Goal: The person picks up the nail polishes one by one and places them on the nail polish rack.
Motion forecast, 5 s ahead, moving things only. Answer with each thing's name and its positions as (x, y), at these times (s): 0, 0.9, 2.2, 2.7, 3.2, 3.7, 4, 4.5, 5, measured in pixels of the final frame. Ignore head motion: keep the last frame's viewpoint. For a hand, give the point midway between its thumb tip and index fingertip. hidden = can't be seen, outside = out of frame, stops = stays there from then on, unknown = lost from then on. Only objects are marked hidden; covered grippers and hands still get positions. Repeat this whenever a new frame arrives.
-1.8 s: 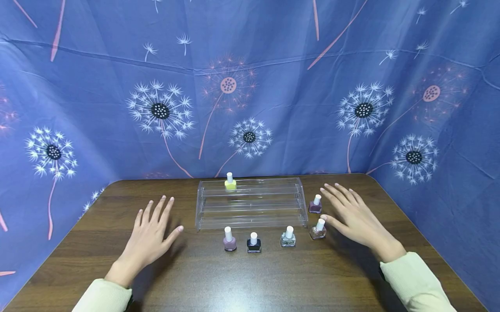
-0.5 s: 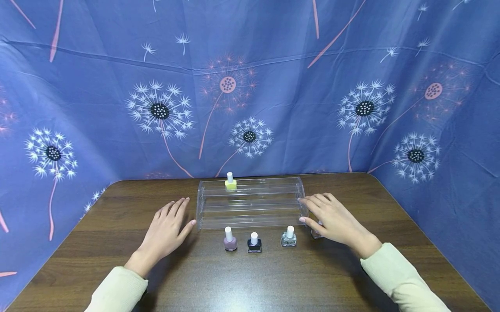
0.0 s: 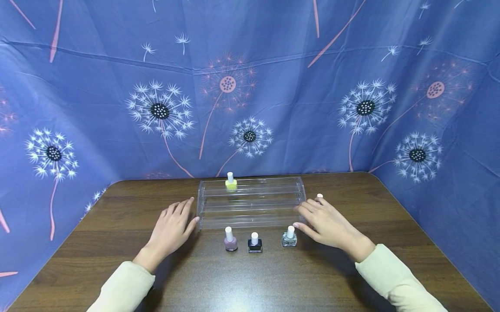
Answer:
pale blue glitter nail polish bottle: (290, 238) (290, 238) (289, 238) (288, 233) (287, 223) (283, 211) (279, 207) (275, 197) (271, 187)
right hand: (300, 220) (294, 233) (294, 233) (296, 228) (295, 218) (289, 205) (285, 201) (282, 192) (278, 181)

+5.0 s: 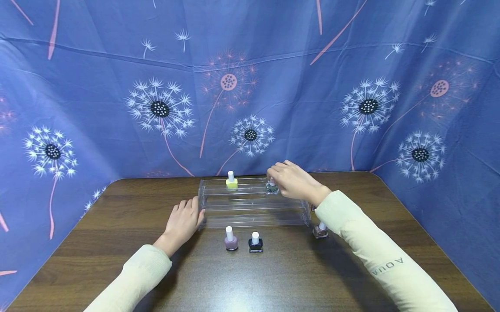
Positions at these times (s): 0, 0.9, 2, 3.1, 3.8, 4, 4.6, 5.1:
right hand: (279, 181) (278, 173) (276, 177) (273, 173) (271, 175) (271, 177) (270, 184) (268, 194)

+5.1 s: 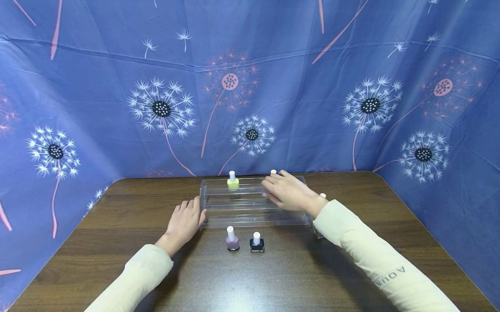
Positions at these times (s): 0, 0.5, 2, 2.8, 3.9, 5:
right hand: (269, 193) (268, 202) (261, 227) (257, 239) (259, 240) (260, 232)

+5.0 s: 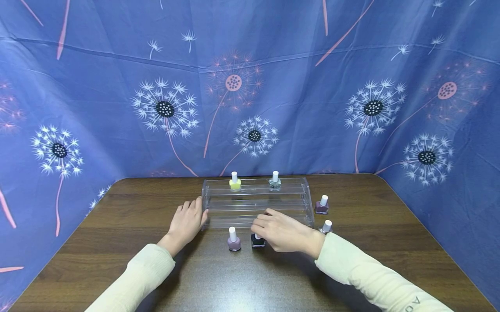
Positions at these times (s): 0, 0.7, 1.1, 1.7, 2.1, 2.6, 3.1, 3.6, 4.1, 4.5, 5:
black nail polish bottle: (258, 240) (258, 229) (255, 223) (252, 214) (249, 207) (246, 201) (241, 197) (238, 196) (236, 199) stops
right hand: (262, 233) (264, 222) (262, 217) (259, 209) (257, 203) (254, 197) (245, 194) (243, 193) (241, 196) stops

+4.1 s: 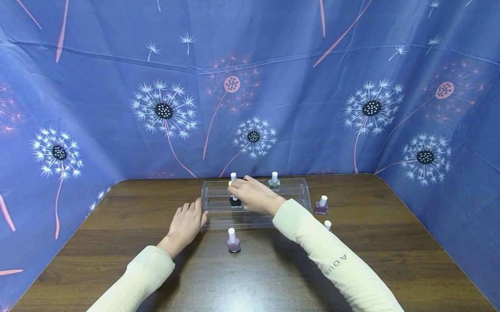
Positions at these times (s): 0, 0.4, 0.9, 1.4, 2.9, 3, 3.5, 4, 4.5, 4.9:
right hand: (240, 197) (239, 198) (239, 198) (236, 198) (240, 197) (240, 199) (241, 208) (239, 216) (239, 221) (236, 226)

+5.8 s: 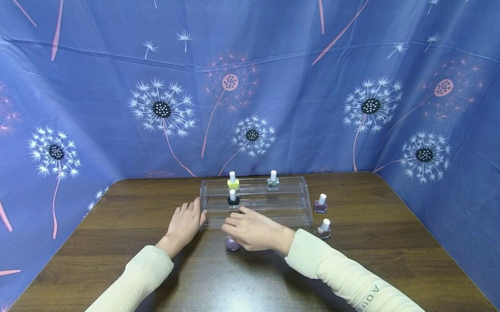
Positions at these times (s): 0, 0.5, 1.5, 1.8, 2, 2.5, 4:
mauve nail polish bottle: (232, 243) (233, 242) (233, 241) (233, 240) (235, 238) (239, 234) (263, 208)
right hand: (231, 237) (233, 237) (233, 233) (236, 231) (239, 229) (244, 226) (270, 201)

